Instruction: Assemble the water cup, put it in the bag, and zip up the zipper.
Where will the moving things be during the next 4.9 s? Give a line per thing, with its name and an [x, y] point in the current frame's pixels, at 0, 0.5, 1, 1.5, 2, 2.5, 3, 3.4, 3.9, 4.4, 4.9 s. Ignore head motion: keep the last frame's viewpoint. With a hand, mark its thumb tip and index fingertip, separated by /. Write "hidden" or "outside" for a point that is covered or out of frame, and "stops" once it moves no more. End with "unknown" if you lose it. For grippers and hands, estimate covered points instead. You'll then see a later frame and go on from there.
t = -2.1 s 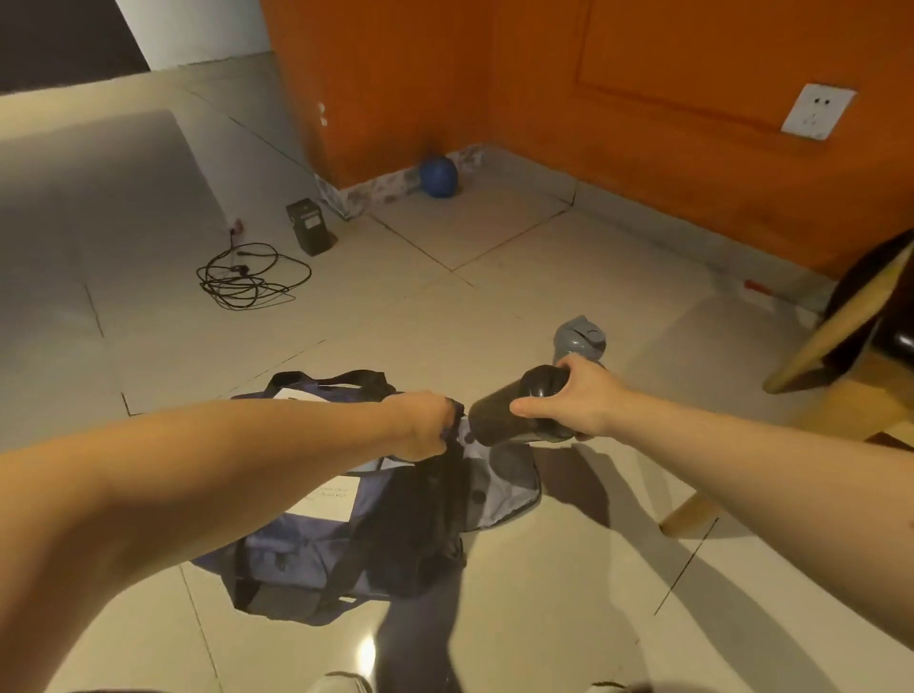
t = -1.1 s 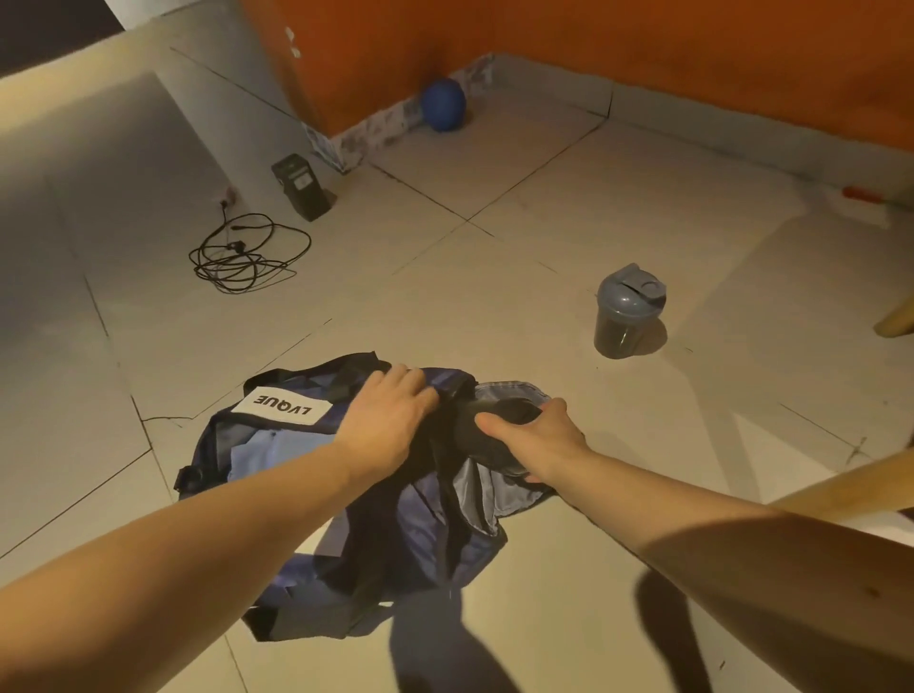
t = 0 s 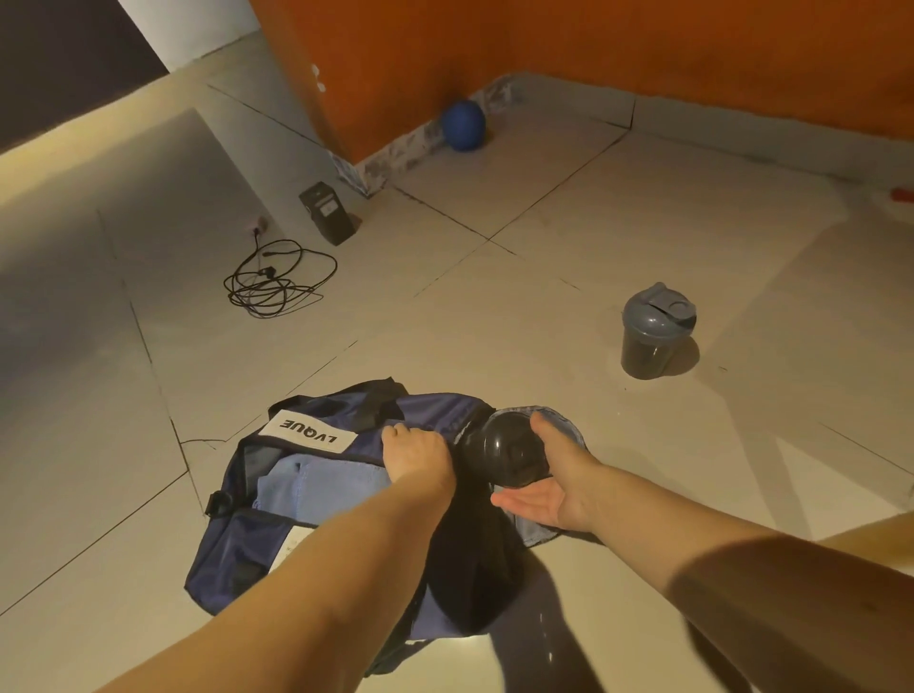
navy duffel bag: [364, 507] [359, 508] [351, 549] [358, 533] [356, 526] [351, 531] [353, 523] [353, 497] [353, 497] [353, 497] [359, 522]
black shaker bottle: [506, 447] [487, 442] [451, 465] [433, 451] [436, 441] hidden hidden hidden hidden hidden hidden
shaker cup with gray lid: [656, 332] [656, 332] [656, 332] [656, 332] [656, 332] [656, 332] [656, 332] [654, 323] [651, 341] [525, 452] [498, 482]
left hand: [443, 467]/[420, 446] [446, 456]/[429, 461] [405, 468]/[408, 485] [400, 463]/[397, 480] [410, 457]/[403, 467] [410, 447]/[406, 461] [433, 451]/[431, 437] [598, 340]/[579, 332] [640, 310]/[633, 319] [468, 483]/[481, 447] [461, 519]/[440, 536]
right hand: [525, 418]/[517, 467] [500, 405]/[504, 455] [448, 469]/[458, 444] [408, 464]/[456, 435] [439, 468]/[458, 409] [424, 439]/[432, 401] [490, 435]/[474, 421] [648, 330]/[659, 310] [664, 313]/[664, 325] [526, 423]/[536, 411] [507, 458]/[509, 433]

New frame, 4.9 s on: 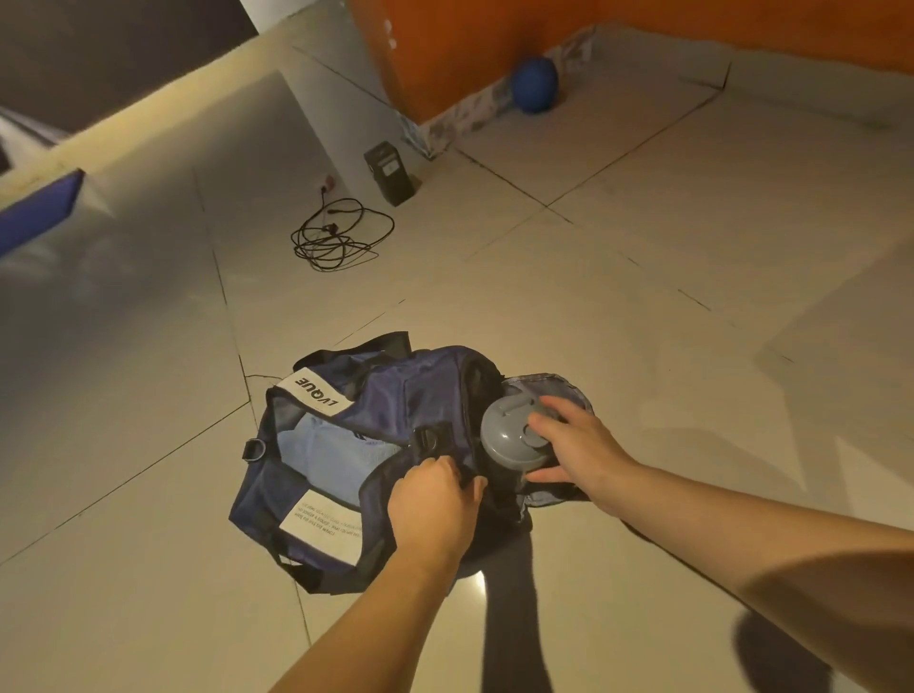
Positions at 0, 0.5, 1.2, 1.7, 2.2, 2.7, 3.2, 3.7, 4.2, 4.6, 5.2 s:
navy duffel bag: [386, 457] [383, 456] [379, 458] [378, 458] [375, 458] [379, 456] [380, 460] [380, 460] [389, 470] [364, 484] [369, 474]
shaker cup with gray lid: [516, 436] [497, 438] [482, 438] [491, 440] [494, 435] [494, 435] [494, 435] [494, 435] hidden hidden hidden
left hand: [480, 469]/[458, 482] [467, 467]/[465, 484] [457, 455]/[457, 470] [477, 453]/[473, 466] [446, 444]/[453, 425] [440, 454]/[419, 418] [436, 432]/[422, 417] [475, 447]/[439, 433] [419, 445]/[441, 412] [284, 446]/[300, 436] [259, 447]/[252, 437]
right hand: [530, 418]/[537, 396] [506, 418]/[520, 398] [466, 420]/[490, 419] [484, 459]/[503, 453] [482, 495]/[508, 511] [462, 468]/[477, 485] [480, 474]/[503, 485] [479, 442]/[490, 426] [476, 422]/[486, 422] [434, 379]/[438, 363] [254, 430]/[248, 432]

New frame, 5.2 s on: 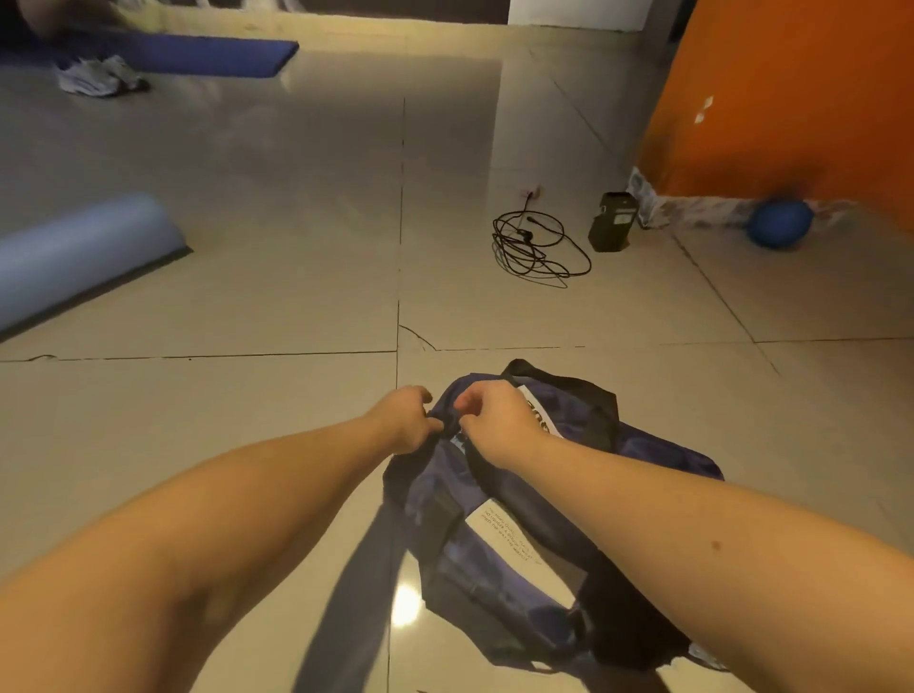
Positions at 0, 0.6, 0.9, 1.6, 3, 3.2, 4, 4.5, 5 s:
navy duffel bag: [550, 522] [546, 523] [544, 519] [549, 521] [561, 533] [566, 539] [577, 541] [591, 546] [586, 522]
left hand: [439, 421]/[425, 402] [422, 396]/[430, 410] [422, 403]/[431, 411] [431, 397]/[421, 409] [511, 438]/[511, 434] [574, 494]/[571, 462] [617, 489]/[606, 476] [617, 497]/[609, 477] [783, 592]/[745, 539]
right hand: [472, 413]/[460, 408] [455, 407]/[448, 396] [464, 408]/[454, 398] [477, 411]/[462, 407] [593, 461]/[591, 459] [610, 472]/[604, 464] [713, 521]/[708, 519] [768, 555]/[772, 540] [798, 620]/[789, 615]

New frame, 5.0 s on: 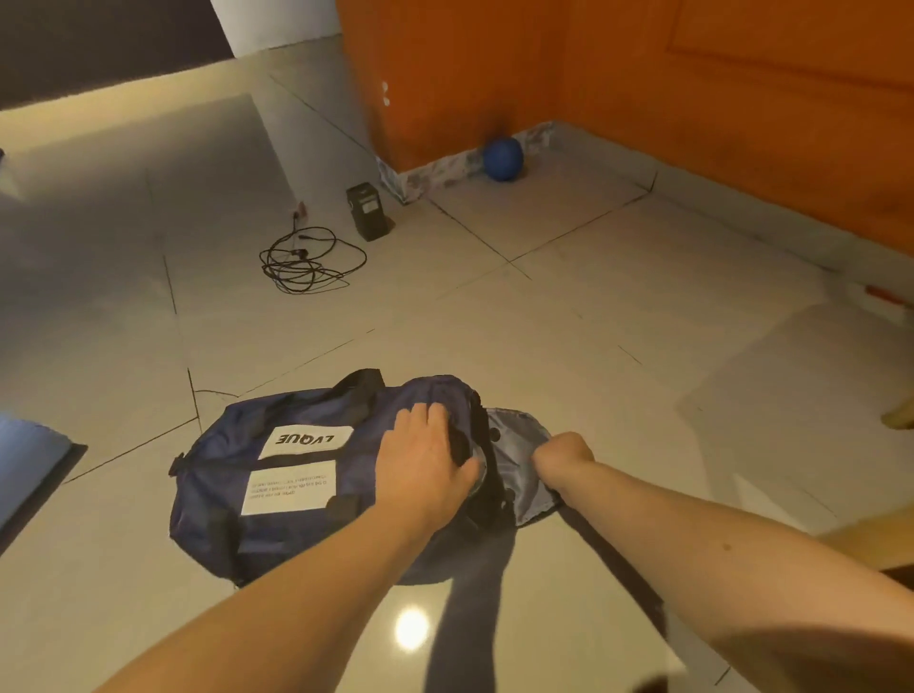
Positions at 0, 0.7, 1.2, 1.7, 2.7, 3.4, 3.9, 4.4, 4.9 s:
navy duffel bag: [350, 479] [367, 474] [374, 482] [363, 486] [361, 482] [367, 483] [359, 483] [355, 485] [364, 482]
left hand: [477, 451]/[446, 427] [468, 466]/[451, 429] [440, 456]/[434, 460] [450, 456]/[439, 481] [454, 453]/[442, 469] [470, 429]/[451, 411] [483, 416]/[471, 407] [481, 425]/[476, 422] [468, 432]/[466, 429]
right hand: [543, 460]/[546, 459] [527, 449]/[522, 438] [460, 504]/[462, 450] [507, 480]/[491, 466] [498, 411]/[497, 422] [481, 395]/[482, 417] [490, 387]/[476, 420] [479, 423]/[485, 431] [493, 425]/[485, 422]

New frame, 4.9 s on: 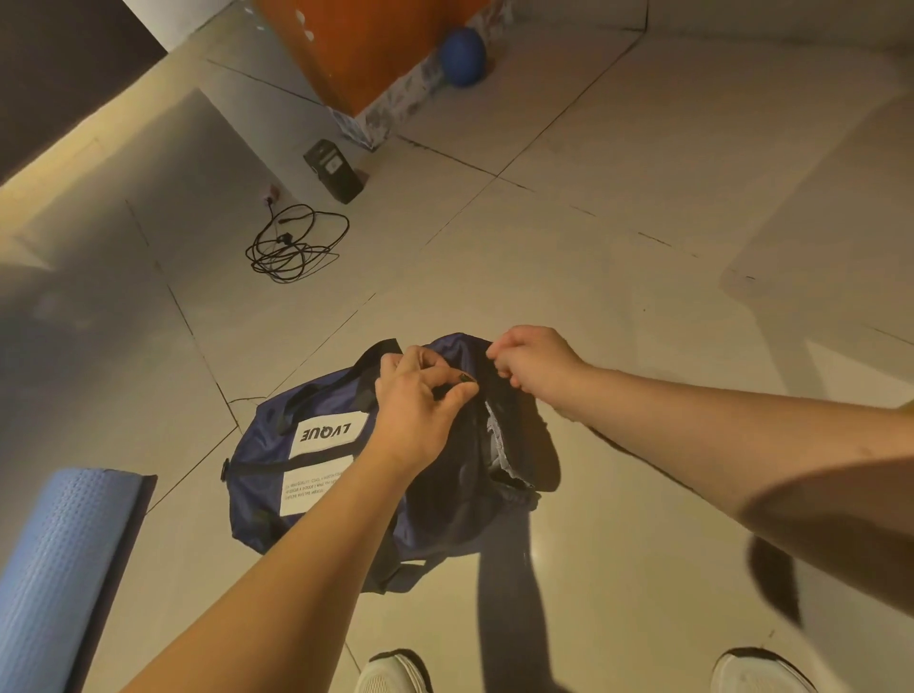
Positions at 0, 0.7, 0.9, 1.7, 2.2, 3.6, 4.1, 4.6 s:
navy duffel bag: [378, 457] [376, 472] [375, 471] [404, 484] [403, 475] [378, 464] [367, 473] [370, 450]
left hand: [473, 379]/[471, 376] [478, 413]/[465, 390] [444, 411]/[437, 391] [483, 382]/[491, 379] [450, 363]/[456, 359] [479, 444]/[493, 436] [285, 491]/[227, 510] [286, 467]/[281, 465]
right hand: [502, 363]/[492, 362] [482, 393]/[480, 392] [500, 398]/[495, 400] [500, 411]/[495, 408] [510, 471]/[503, 458] [540, 476]/[542, 485] [443, 439]/[479, 393] [494, 422]/[489, 426]

